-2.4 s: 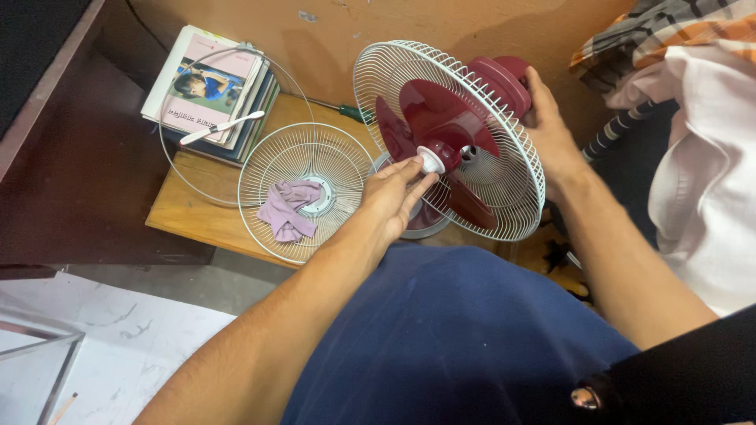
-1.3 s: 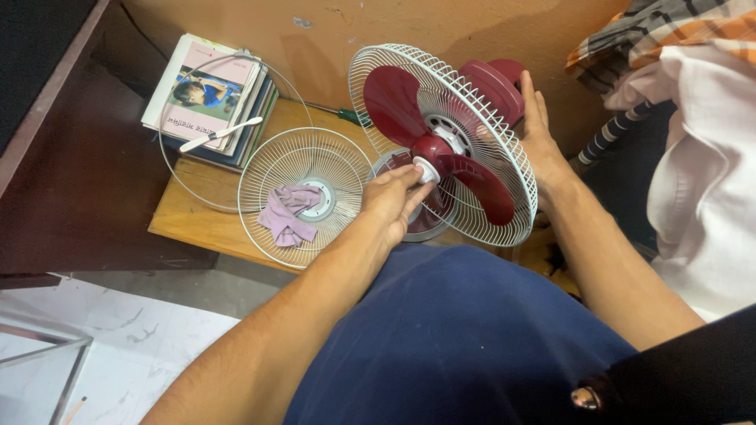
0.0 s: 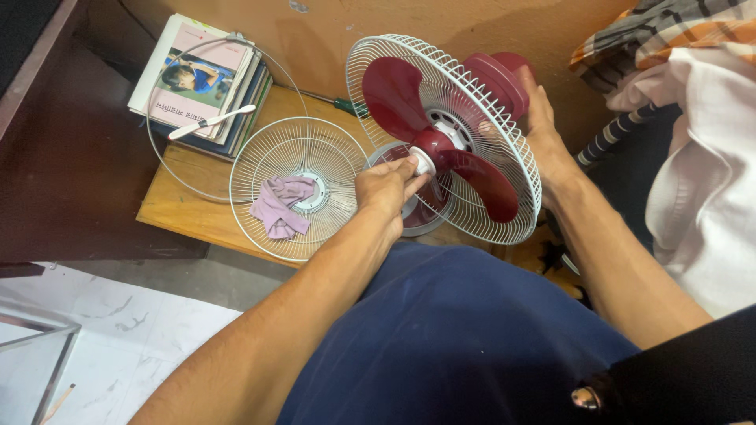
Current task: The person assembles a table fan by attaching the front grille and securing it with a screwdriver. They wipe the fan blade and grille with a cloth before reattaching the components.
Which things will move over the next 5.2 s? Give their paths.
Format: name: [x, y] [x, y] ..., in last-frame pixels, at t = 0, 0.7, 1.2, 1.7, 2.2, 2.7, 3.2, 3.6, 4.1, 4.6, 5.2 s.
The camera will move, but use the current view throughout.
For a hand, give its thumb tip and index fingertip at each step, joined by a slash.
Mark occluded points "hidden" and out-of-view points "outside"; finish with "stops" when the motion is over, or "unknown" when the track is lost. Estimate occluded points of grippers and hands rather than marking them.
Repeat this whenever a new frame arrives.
left hand: [412, 159]/[418, 161] [402, 151]/[417, 163] [415, 164]/[418, 182] [398, 155]/[427, 190] [416, 171]/[412, 160] [421, 167]/[417, 161] [399, 150]/[421, 173] [413, 169]/[411, 161] [409, 158]/[409, 156] [420, 158]/[422, 159] [410, 157]/[410, 165]
right hand: [481, 138]/[523, 72] [479, 135]/[488, 98] [480, 137]/[489, 99] [484, 137]/[491, 100] [481, 142]/[490, 100] [479, 144]/[485, 106] [487, 130]/[486, 103] stops

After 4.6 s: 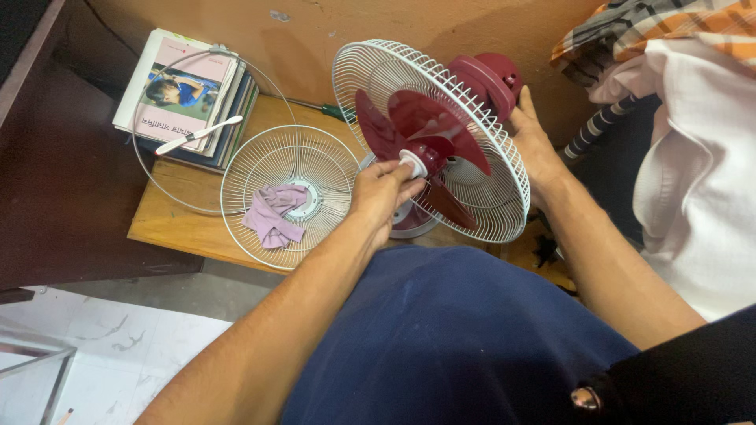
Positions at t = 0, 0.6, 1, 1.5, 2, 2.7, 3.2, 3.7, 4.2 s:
left hand: [410, 158]/[412, 160] [400, 159]/[401, 166] [394, 161]/[406, 173] [394, 158]/[413, 175] [416, 172]/[406, 161] [411, 164]/[406, 160] [419, 172]/[404, 161] [417, 170]/[409, 165] [411, 164]/[411, 170]
right hand: [470, 132]/[474, 101] [474, 129]/[476, 99] [474, 125]/[478, 97] [468, 134]/[472, 106] [471, 135]/[474, 105] [557, 110]/[549, 113] [439, 200]/[449, 184] [442, 193]/[444, 196] [439, 194]/[441, 194]

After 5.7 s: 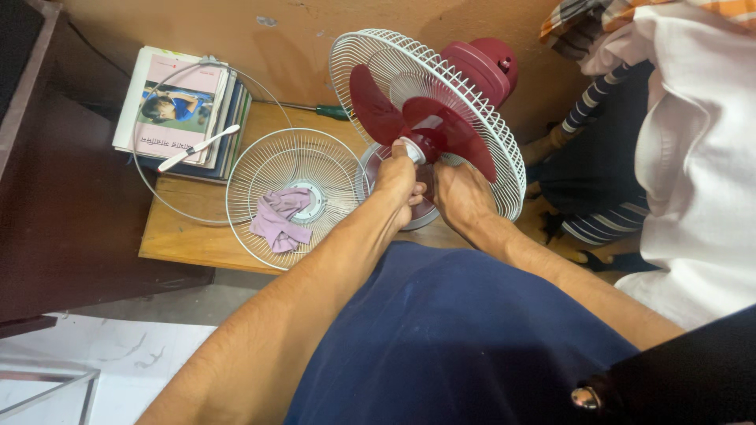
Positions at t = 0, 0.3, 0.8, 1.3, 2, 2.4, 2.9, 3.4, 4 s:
white blade locking knob: [410, 150] [414, 152] [409, 150] [416, 147] [561, 158] [561, 158] [561, 158] [561, 158] [556, 168]
dark red fan blade: [422, 138] [426, 140] [421, 137] [427, 135] [519, 141] [575, 147] [575, 147] [575, 147] [575, 155]
left hand: [398, 139]/[419, 162] [408, 146]/[404, 161] [406, 147]/[404, 157] [419, 144]/[421, 163] [412, 149]/[406, 141] [399, 160]/[395, 159] [393, 172]/[389, 173] [420, 178]/[417, 179] [551, 175]/[543, 181]
right hand: [440, 188]/[443, 182] [444, 177]/[445, 185] [440, 184]/[442, 179] [436, 176]/[444, 176] [520, 184]/[578, 113] [455, 284]/[452, 286] [456, 280]/[460, 267] [485, 247]/[517, 219] [574, 204]/[654, 163]

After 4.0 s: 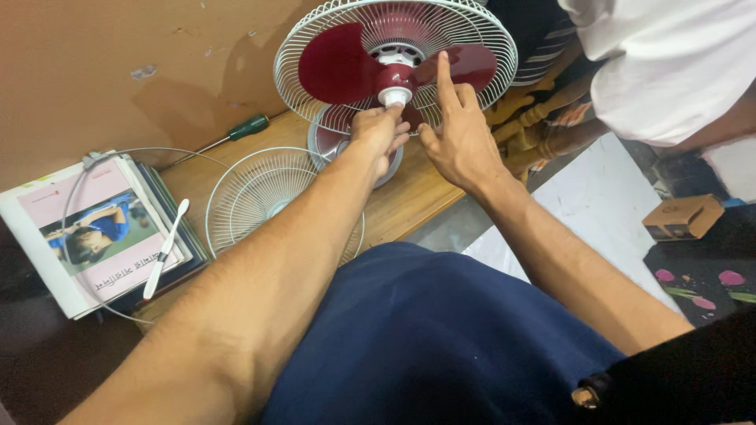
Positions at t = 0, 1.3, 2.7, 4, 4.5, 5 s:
white blade locking knob: [395, 99] [374, 117] stops
dark red fan blade: [396, 80] [320, 128] stops
lilac cloth: hidden [287, 249] [367, 266] [317, 256] [317, 242] [274, 204]
white wire front grille: [283, 215] [283, 215] [283, 215] [278, 266] [269, 257] [262, 263]
left hand: [400, 103]/[401, 110] [340, 234]/[340, 243] [345, 264]/[355, 267] [244, 304]/[240, 302] [204, 311]/[205, 295] [194, 318]/[206, 303]
right hand: [423, 130]/[449, 49] [441, 242]/[433, 228] [368, 299]/[350, 258] [338, 271]/[320, 247] [339, 241]/[339, 227] [272, 226]/[262, 223]

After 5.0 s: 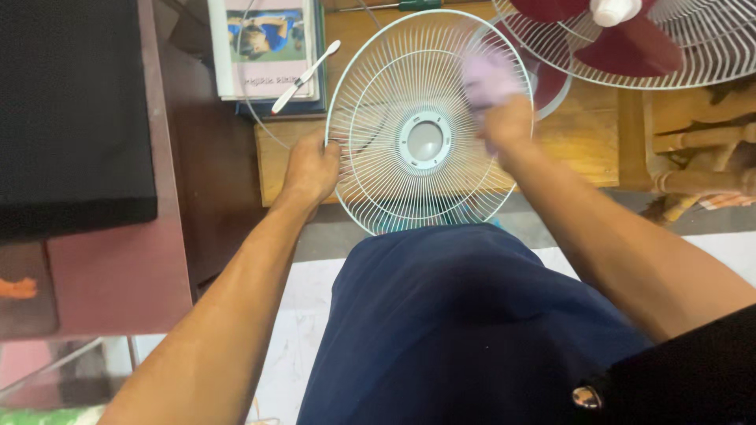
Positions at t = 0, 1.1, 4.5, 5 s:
lilac cloth: [489, 78] [370, 123] [451, 142] [445, 156]
white wire front grille: [426, 133] [427, 148] [390, 145] [390, 145]
grey grille rim ring: [313, 65] [313, 65] [313, 65] [303, 79]
right hand: [452, 103]/[442, 93] [391, 162]/[382, 166] [474, 105]/[470, 104] [460, 122]/[452, 128]

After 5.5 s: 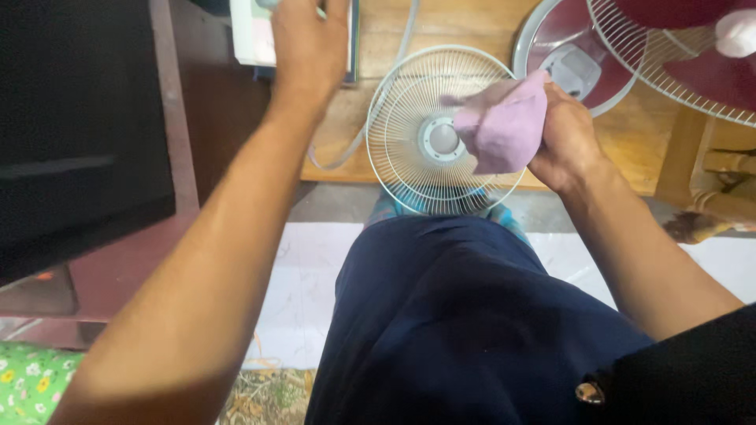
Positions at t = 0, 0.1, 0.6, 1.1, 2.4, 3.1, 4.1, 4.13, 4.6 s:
lilac cloth: [503, 125] [491, 106] [460, 20] [473, 67] [498, 37] [540, 17] outside outside outside
grey grille rim ring: [360, 65] [375, 50] [468, 6] [480, 18] outside outside outside outside outside
left hand: outside [370, 9]/[367, 17] [435, 61]/[426, 50] [461, 51]/[449, 39] [465, 10]/outside outside outside outside outside/[561, 4]
right hand: [546, 81]/[501, 85] [526, 51]/[483, 58] outside outside outside outside outside outside outside

